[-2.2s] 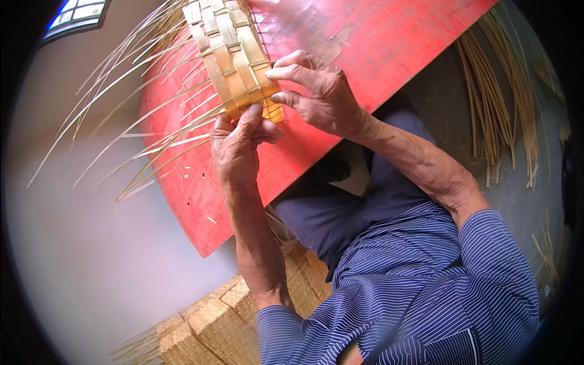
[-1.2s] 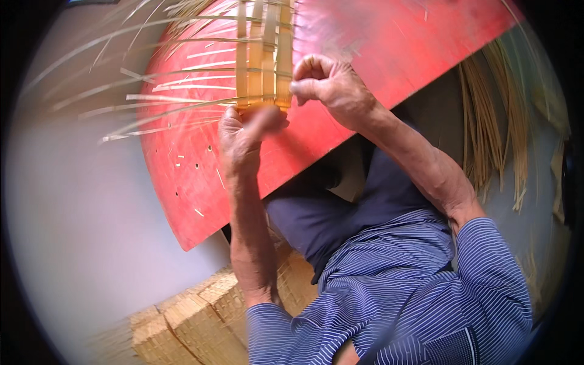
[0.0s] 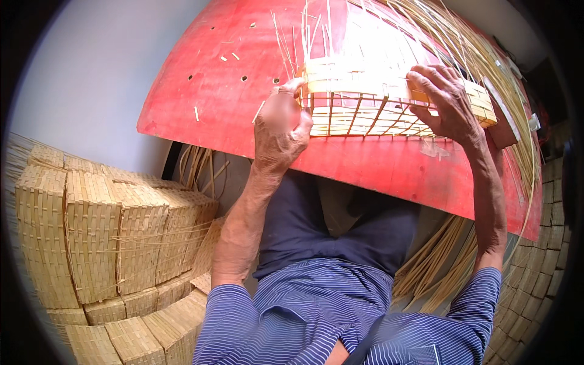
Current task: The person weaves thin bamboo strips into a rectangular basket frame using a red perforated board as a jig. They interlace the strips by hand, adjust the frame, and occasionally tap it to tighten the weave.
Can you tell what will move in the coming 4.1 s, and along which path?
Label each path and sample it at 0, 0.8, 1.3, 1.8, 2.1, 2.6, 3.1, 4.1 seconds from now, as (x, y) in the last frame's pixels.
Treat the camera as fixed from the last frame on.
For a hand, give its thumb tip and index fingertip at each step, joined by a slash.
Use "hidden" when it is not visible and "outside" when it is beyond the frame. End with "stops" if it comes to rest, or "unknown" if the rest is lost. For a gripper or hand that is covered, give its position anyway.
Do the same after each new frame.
partly woven rectangular bamboo basket: (388, 99) (401, 99) (394, 102) (391, 105) (391, 107) (391, 104) (391, 105) (392, 111)
left hand: (303, 108)/(301, 80) (317, 103)/(310, 88) (325, 110)/(312, 89) (321, 112)/(304, 93) (320, 112)/(304, 95) (307, 115)/(301, 94) (313, 107)/(303, 119) (307, 108)/(297, 117)

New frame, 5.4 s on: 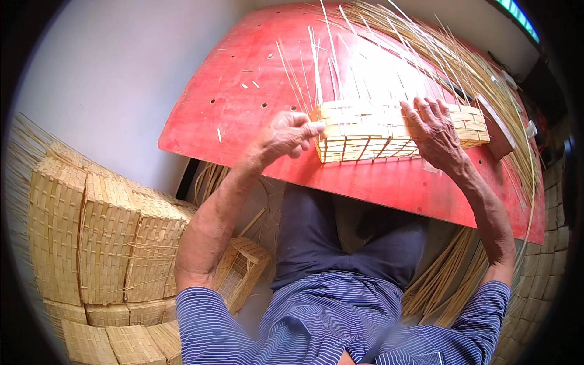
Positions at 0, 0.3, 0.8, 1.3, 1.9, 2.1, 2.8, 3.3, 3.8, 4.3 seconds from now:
partly woven rectangular bamboo basket: (397, 130) (397, 132) (394, 133) (396, 132) (379, 141) (381, 140) (389, 142) (396, 142) (399, 138) (409, 142)
left hand: (322, 122)/(313, 133) (318, 124)/(320, 119) (319, 141)/(323, 138) (320, 148)/(325, 142) (320, 155)/(324, 148) (322, 155)/(327, 150) (331, 155)/(340, 149) (340, 160)/(354, 148) (355, 156)/(337, 137) (345, 149)/(338, 141)
right hand: (415, 127)/(406, 102) (420, 137)/(413, 108) (419, 147)/(412, 107) (362, 136)/(347, 104) (351, 146)/(355, 138) (351, 148)/(356, 138) (353, 153)/(366, 141) (361, 156)/(373, 141) (361, 147)/(377, 134) (356, 149)/(370, 137)

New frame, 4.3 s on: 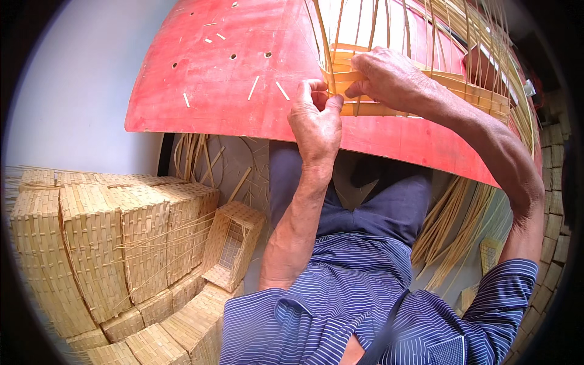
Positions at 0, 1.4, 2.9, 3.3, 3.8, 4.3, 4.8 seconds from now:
partly woven rectangular bamboo basket: (415, 88) (418, 90) (400, 84) (415, 86) (410, 85) (409, 87) (409, 94)
left hand: (338, 96)/(328, 88) (361, 111)/(332, 84) (360, 105)/(364, 90) (383, 119)/(381, 102) (384, 117)/(380, 112) (386, 112)/(373, 107) (398, 113)/(379, 108)
right hand: (351, 95)/(367, 81) (361, 74)/(365, 79) (422, 127)/(422, 117) (421, 148)/(443, 135) (409, 140)/(422, 124) (410, 135)/(423, 128) (417, 135)/(420, 129)

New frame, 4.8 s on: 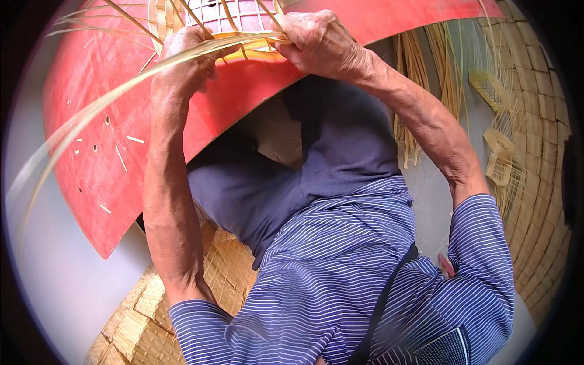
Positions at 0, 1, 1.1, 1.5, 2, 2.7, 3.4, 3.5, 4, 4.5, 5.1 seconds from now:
partly woven rectangular bamboo basket: (224, 14) (228, 15) (229, 15) (227, 12) (227, 5) (224, 3) (227, 6) (223, 3) outside outside (225, 1)
left hand: (235, 41)/(214, 57) (232, 49)/(209, 70) (231, 51)/(210, 70) (224, 53)/(208, 49) (263, 44)/(254, 13) (261, 45)/(264, 21) (262, 45)/(262, 26) (255, 47)/(258, 17) (146, 76)/(133, 55) (219, 66)/(220, 51) (223, 68)/(221, 69)
right hand: (277, 39)/(272, 31) (297, 42)/(287, 22) (308, 38)/(298, 14) (305, 38)/(302, 26) (280, 55)/(288, 34) (280, 46)/(286, 21) (276, 43)/(278, 32) (279, 40)/(277, 28) (282, 50)/(272, 30) (305, 28)/(318, 22) (298, 19)/(306, 22)

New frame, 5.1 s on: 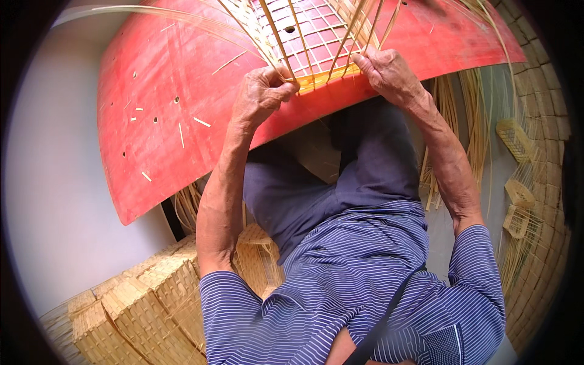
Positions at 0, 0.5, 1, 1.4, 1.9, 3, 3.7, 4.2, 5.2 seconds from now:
partly woven rectangular bamboo basket: (306, 32) (306, 38) (304, 42) (303, 47) (313, 49) (300, 41) (300, 38) (293, 28) (277, 29)
left hand: (297, 85)/(293, 85) (295, 87)/(294, 87) (297, 91)/(284, 65) (293, 94)/(290, 72) (297, 88)/(300, 80) (307, 82)/(313, 65) (320, 78)/(326, 73) (333, 72)/(337, 61) (292, 56)/(281, 54)
right hand: (358, 59)/(363, 62) (357, 56)/(360, 59) (356, 64)/(353, 57) (356, 66)/(363, 60) (365, 66)/(372, 57) (342, 91)/(351, 83) (345, 88)/(352, 79) (358, 90)/(356, 68) (356, 57)/(370, 57)

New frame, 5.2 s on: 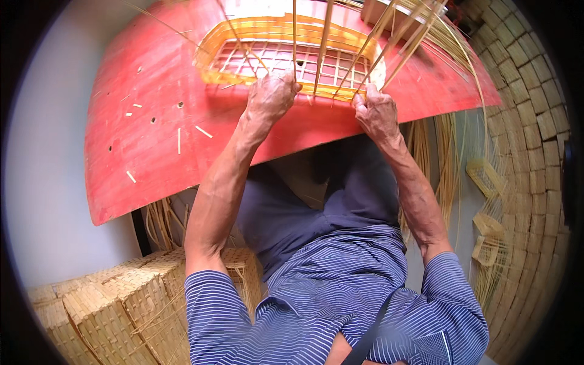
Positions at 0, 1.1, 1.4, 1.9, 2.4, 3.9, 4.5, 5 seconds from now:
partly woven rectangular bamboo basket: (292, 59) (300, 68) (298, 67) (297, 64) (293, 59) (283, 54) (278, 57) (276, 65)
left hand: (300, 86)/(290, 83) (328, 105)/(312, 94) (215, 96)/(199, 84) (222, 101)/(216, 102) (229, 101)/(221, 101) (230, 106)/(220, 105) (226, 109)/(220, 107) (236, 96)/(223, 106)
right hand: (354, 97)/(366, 98) (337, 96)/(347, 80) (332, 93)/(348, 90) (342, 90)/(354, 86) (308, 86)/(315, 89) (288, 77)/(298, 74) (289, 85)/(299, 75) (244, 110)/(251, 111)

